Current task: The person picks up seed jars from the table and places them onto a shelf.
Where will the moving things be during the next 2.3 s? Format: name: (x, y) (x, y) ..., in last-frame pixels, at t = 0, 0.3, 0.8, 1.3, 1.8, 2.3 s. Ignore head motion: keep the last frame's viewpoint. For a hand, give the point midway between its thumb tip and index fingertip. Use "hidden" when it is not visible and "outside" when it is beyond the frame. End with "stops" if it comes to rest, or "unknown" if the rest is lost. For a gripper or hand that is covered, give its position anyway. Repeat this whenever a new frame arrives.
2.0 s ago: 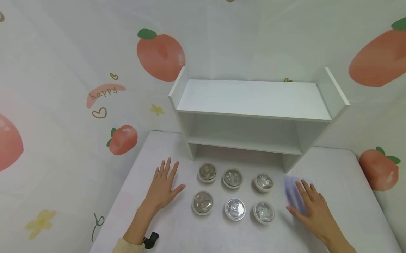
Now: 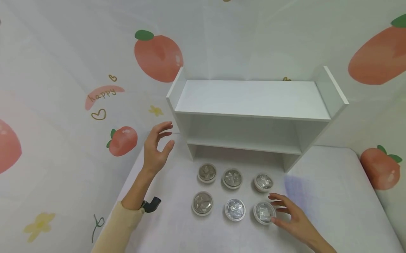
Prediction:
clear seed jar with red label: (264, 213) (264, 213) (265, 213) (265, 213) (265, 206) (264, 200)
left hand: (169, 131) (167, 127) (167, 116) (165, 107) (165, 101) (167, 94)
right hand: (270, 209) (266, 210) (264, 213) (263, 214) (263, 207) (262, 199)

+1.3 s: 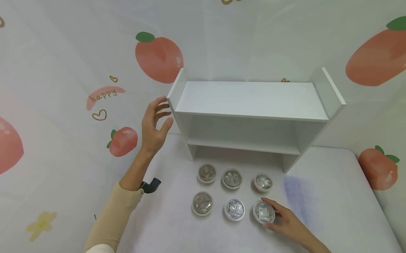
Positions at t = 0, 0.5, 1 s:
clear seed jar with red label: (264, 213) (264, 206) (263, 199)
left hand: (166, 107) (166, 101) (167, 94)
right hand: (262, 214) (263, 207) (262, 199)

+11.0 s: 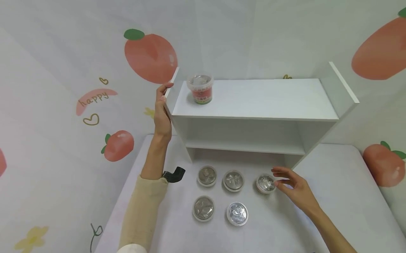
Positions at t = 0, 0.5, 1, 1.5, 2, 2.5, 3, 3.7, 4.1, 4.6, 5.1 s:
clear seed jar with red label: (265, 184) (265, 184) (265, 184) (266, 184) (266, 183) (265, 183) (267, 182) (272, 182) (276, 179) (279, 176) (280, 172)
right hand: (274, 177) (274, 180) (270, 180) (267, 183) (265, 183) (264, 183) (267, 181) (271, 181) (275, 178) (278, 175) (280, 171)

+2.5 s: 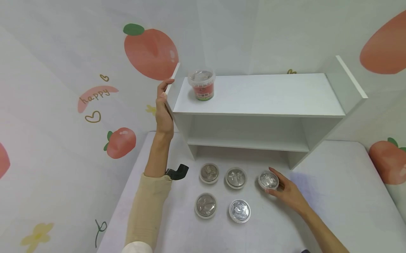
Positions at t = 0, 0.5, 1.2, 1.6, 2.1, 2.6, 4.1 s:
clear seed jar with red label: (268, 181) (270, 180) (275, 180) (279, 177) (282, 174) (283, 170) (283, 141)
right hand: (267, 180) (270, 179) (274, 179) (278, 176) (282, 173) (284, 169) (283, 140)

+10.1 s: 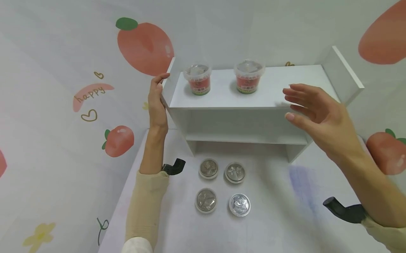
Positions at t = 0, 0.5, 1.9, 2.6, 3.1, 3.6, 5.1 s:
right hand: (291, 103) (282, 127) (263, 169) (256, 185) (252, 194) (247, 201) (238, 206)

